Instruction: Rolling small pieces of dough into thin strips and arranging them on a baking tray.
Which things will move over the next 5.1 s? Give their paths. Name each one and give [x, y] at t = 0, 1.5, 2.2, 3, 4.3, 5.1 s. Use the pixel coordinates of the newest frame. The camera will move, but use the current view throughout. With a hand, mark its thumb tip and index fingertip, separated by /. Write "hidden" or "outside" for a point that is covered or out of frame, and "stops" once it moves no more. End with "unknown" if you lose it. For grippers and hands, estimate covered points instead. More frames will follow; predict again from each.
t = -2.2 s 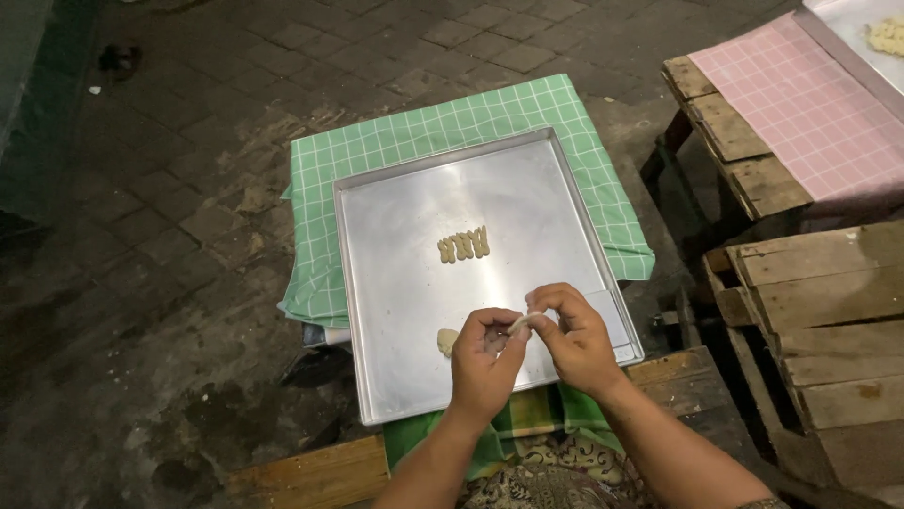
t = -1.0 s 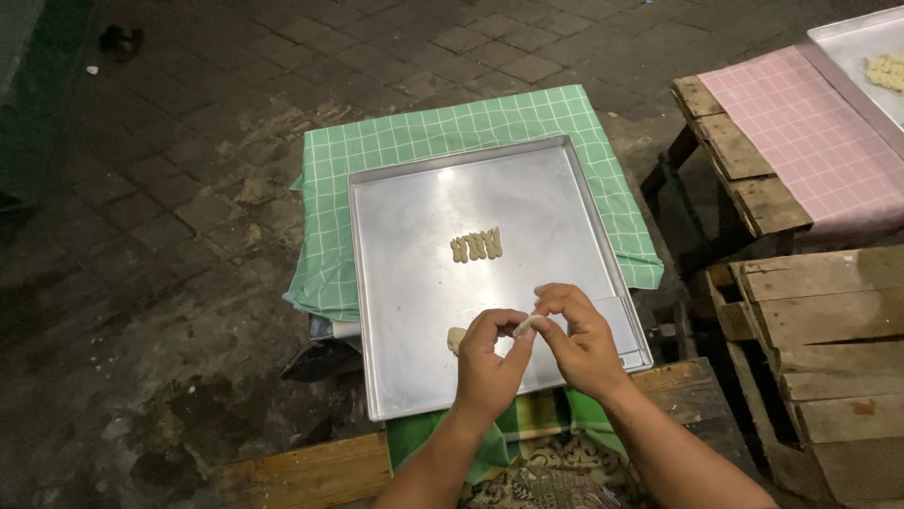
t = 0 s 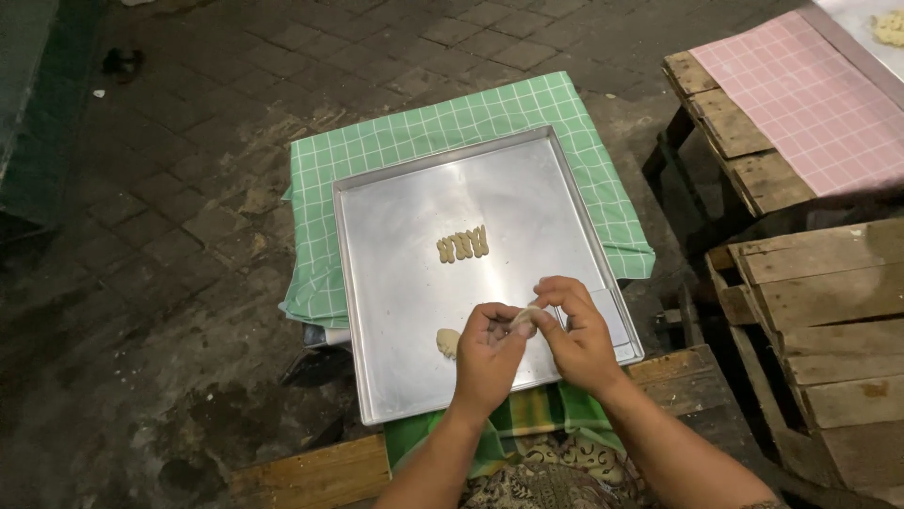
small pale dough piece: [524, 318] [517, 319] [522, 319] [504, 324] [499, 320] [512, 326]
left hand: [526, 326]/[519, 316] [520, 327]/[514, 315] [520, 321]/[521, 318] [511, 335]/[500, 319] [508, 321]/[503, 309] [502, 333]/[503, 321]
right hand: [536, 310]/[531, 306] [532, 316]/[520, 298] [531, 316]/[527, 317] [511, 317]/[510, 321] [520, 318]/[513, 293] [520, 325]/[512, 307]

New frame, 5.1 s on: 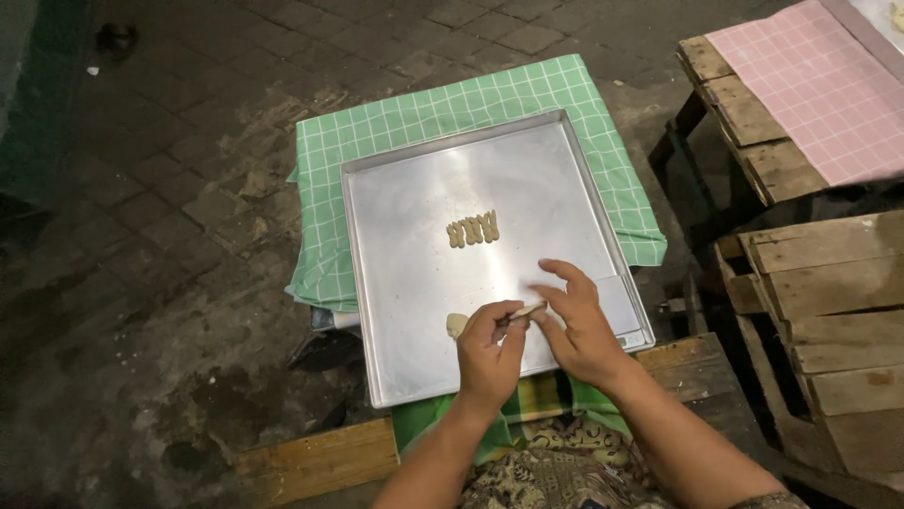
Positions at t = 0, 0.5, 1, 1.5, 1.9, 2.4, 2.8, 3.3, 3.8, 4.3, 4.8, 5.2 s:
right hand: [535, 310]/[527, 292] [549, 315]/[551, 285] [533, 307]/[530, 310] [540, 296]/[526, 306] [544, 301]/[533, 299] [546, 307]/[539, 289] [532, 304]/[526, 290] [532, 304]/[528, 309] [548, 297]/[538, 291] [531, 303]/[526, 288] [530, 302]/[524, 307] [541, 305]/[534, 310]

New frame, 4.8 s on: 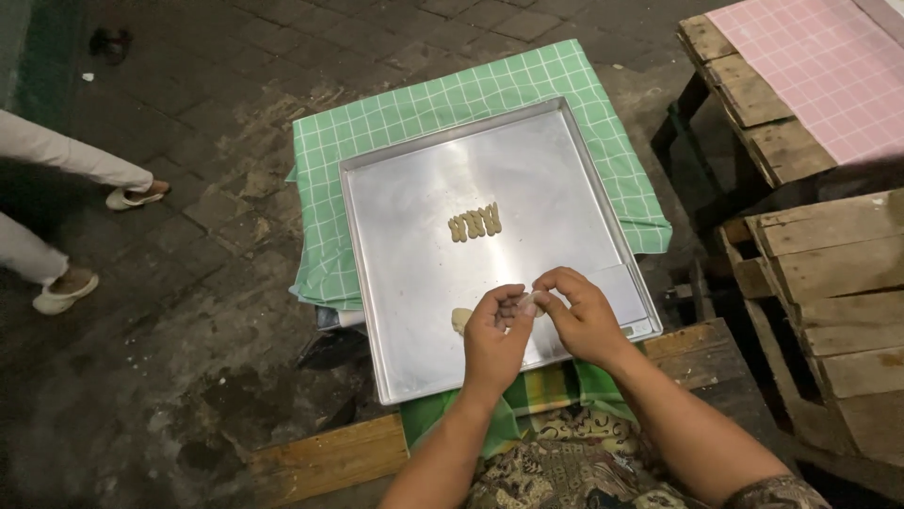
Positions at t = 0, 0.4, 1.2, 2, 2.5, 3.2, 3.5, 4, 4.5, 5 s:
small pale dough piece: [528, 303] [540, 300] [521, 297] [529, 293] [547, 284] [535, 295] [536, 302] [525, 287] [528, 278] [536, 276]
left hand: [531, 306]/[522, 290] [541, 304]/[539, 298] [522, 299]/[514, 279] [527, 293]/[513, 271] [539, 287]/[539, 284] [519, 295]/[528, 283] [525, 297]/[525, 293] [515, 288]/[510, 279] [523, 278]/[520, 272] [534, 285]/[533, 272]
right hand: [537, 291]/[532, 297] [549, 294]/[542, 299] [527, 305]/[528, 275] [544, 286]/[536, 286] [546, 290]/[549, 280] [549, 301]/[542, 281] [539, 298]/[535, 288] [529, 290]/[540, 268] stops

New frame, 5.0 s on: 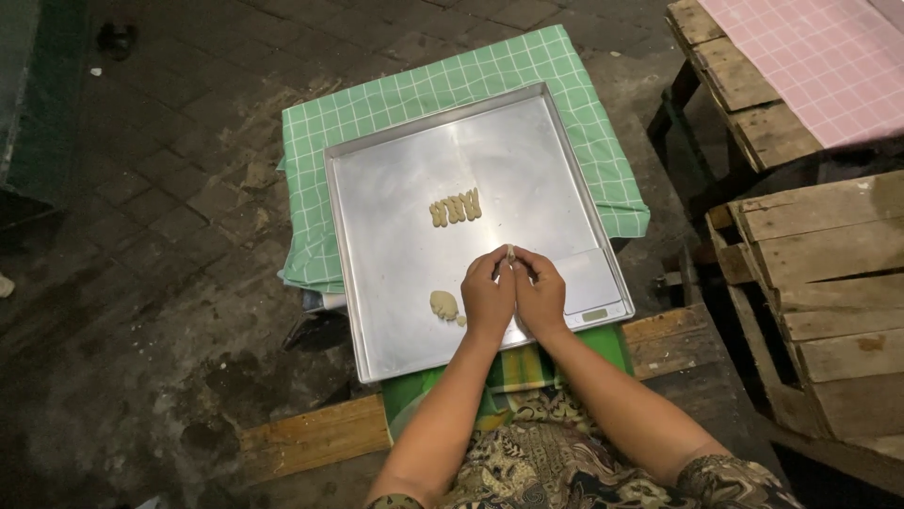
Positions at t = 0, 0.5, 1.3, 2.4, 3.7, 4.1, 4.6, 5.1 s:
small pale dough piece: [510, 254] [518, 267] [542, 342] [560, 386] [519, 363] [518, 351] [527, 340] [512, 352]
left hand: [507, 263]/[507, 250] [508, 272]/[512, 266] [527, 338]/[535, 364] [549, 385]/[553, 405] [511, 359]/[506, 380] [503, 360]/[515, 366] [516, 344]/[511, 340] [513, 360]/[515, 357]
right hand: [516, 265]/[512, 253] [519, 270]/[519, 253] [546, 342]/[543, 324] [567, 386]/[566, 367] [526, 349]/[521, 337] [527, 343]/[526, 334] [528, 338]/[526, 334] [521, 348]/[518, 351]

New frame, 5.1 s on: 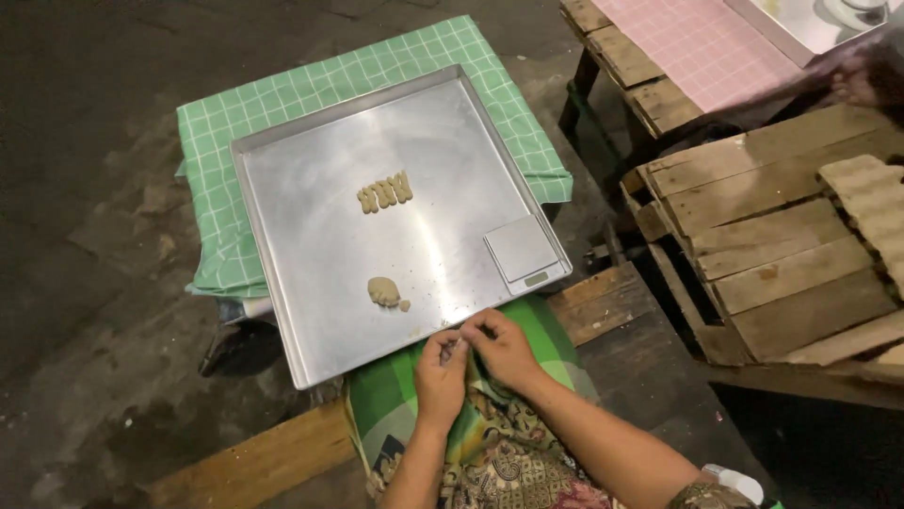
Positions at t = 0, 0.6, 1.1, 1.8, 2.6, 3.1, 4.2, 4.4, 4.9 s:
small pale dough piece: [460, 335] [450, 349] stops
left hand: [463, 343]/[464, 340] [446, 350]/[447, 350] [456, 356]/[448, 348] [456, 358]/[448, 350] [455, 358]/[449, 352] [451, 359]/[445, 353] [452, 355]/[447, 348] [451, 356]/[447, 351] [444, 354]/[442, 348]
right hand: [468, 330]/[466, 334] [457, 337]/[458, 341] [454, 345]/[454, 342] [456, 346]/[457, 350] [456, 346]/[455, 351] [459, 339]/[451, 349] [459, 345]/[459, 348] [465, 338]/[451, 338] [456, 348]/[450, 343]

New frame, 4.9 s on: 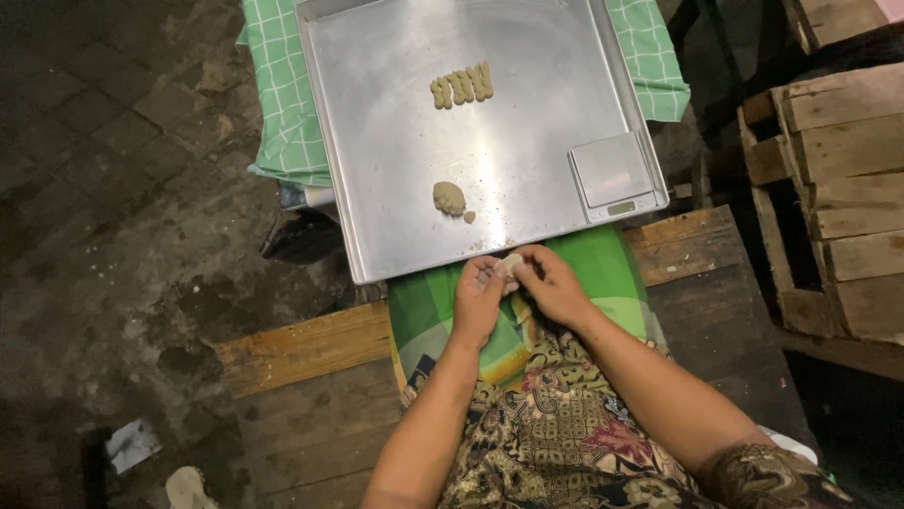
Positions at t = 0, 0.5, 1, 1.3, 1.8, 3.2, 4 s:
left hand: [502, 268]/[501, 263] [497, 264]/[506, 267] [518, 270]/[512, 266] [516, 279]/[503, 254] [513, 275]/[501, 251] [521, 281]/[511, 264] [519, 281]/[508, 259]

